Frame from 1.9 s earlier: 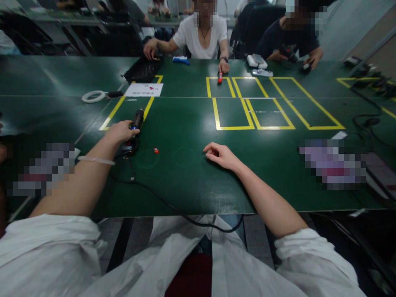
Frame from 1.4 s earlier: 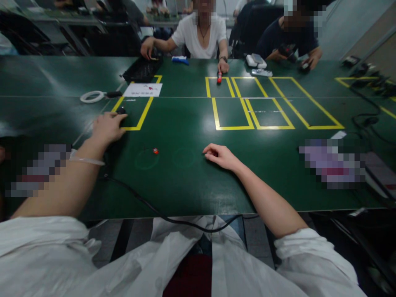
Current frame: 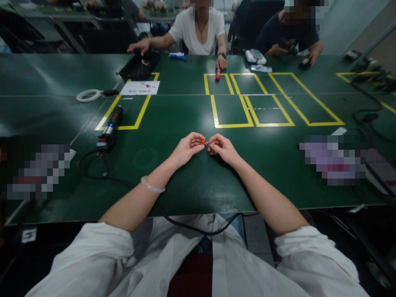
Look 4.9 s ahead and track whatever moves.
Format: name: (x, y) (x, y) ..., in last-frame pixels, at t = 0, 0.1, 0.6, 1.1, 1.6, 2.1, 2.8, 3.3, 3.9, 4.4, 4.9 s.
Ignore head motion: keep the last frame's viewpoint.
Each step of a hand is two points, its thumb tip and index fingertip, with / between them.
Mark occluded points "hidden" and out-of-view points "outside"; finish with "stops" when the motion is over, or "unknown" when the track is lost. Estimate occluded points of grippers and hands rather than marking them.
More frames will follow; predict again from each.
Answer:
black and blue corded electric screwdriver: (111, 128) (111, 128) (111, 128) (111, 128) (111, 128) (111, 128) (111, 128) (111, 128) (111, 128) (117, 129) (120, 129)
left hand: (206, 147)/(204, 140) (206, 147)/(206, 140) (205, 149)/(207, 140) (206, 150)/(206, 147) (205, 150)/(205, 146) (204, 148)/(203, 145) (206, 149)/(204, 149) (205, 150)/(206, 147) (200, 144)/(201, 135) unknown

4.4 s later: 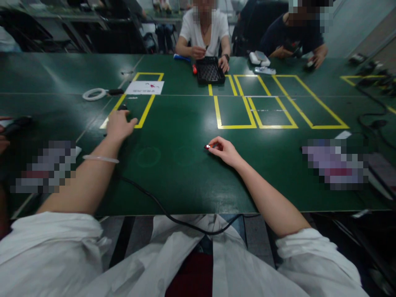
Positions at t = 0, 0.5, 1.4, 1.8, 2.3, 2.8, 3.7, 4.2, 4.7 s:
black and blue corded electric screwdriver: (122, 127) (125, 127) (200, 135) (199, 137) (200, 136) (201, 136) (132, 124) (117, 123) (117, 122)

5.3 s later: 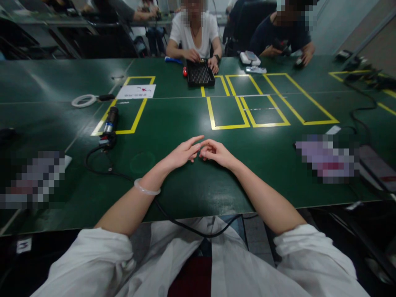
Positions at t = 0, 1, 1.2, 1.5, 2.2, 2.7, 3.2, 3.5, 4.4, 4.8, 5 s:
black and blue corded electric screwdriver: (110, 127) (110, 127) (110, 127) (110, 127) (110, 127) (110, 127) (110, 127) (110, 127) (111, 126) (119, 129) (136, 131)
left hand: (202, 145)/(205, 138) (203, 154)/(202, 151) (203, 155)/(201, 150) (203, 156)/(200, 151) (202, 155)/(201, 150) (202, 150)/(202, 155) (203, 155)/(201, 151) (202, 154)/(200, 151) (122, 119)/(112, 126) (124, 131)/(115, 135) (143, 133)/(136, 138)

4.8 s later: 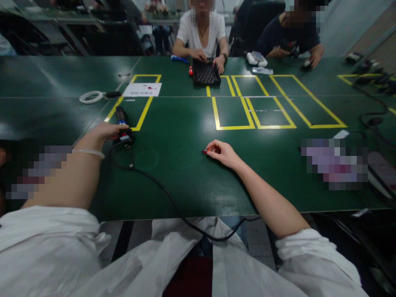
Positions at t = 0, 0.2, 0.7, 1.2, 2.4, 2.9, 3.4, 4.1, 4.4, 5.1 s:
black and blue corded electric screwdriver: (124, 126) (141, 128) (197, 138) (197, 139) (185, 138) (119, 127) (106, 126) stops
left hand: (128, 128)/(119, 132) (147, 131)/(140, 135) (203, 143)/(194, 144) (203, 143)/(195, 137) (193, 154)/(193, 146) (130, 136)/(130, 130) (123, 136)/(103, 128) (178, 137)/(181, 138) (207, 151)/(211, 140) (206, 155)/(205, 151)

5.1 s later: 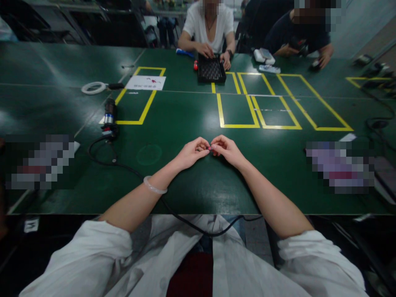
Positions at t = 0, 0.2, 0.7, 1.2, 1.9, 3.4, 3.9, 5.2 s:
black and blue corded electric screwdriver: (110, 119) (110, 119) (110, 119) (110, 119) (110, 119) hidden (192, 129) (205, 132)

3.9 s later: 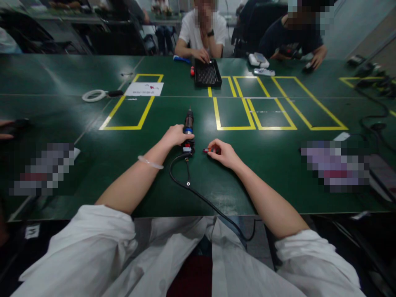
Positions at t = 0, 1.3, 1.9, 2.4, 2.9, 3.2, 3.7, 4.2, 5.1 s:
black and blue corded electric screwdriver: (188, 133) (200, 136) (160, 129) (110, 125) stops
left hand: (194, 137)/(187, 134) (208, 154)/(205, 149) (168, 145)/(165, 141) (122, 133)/(118, 129) unknown

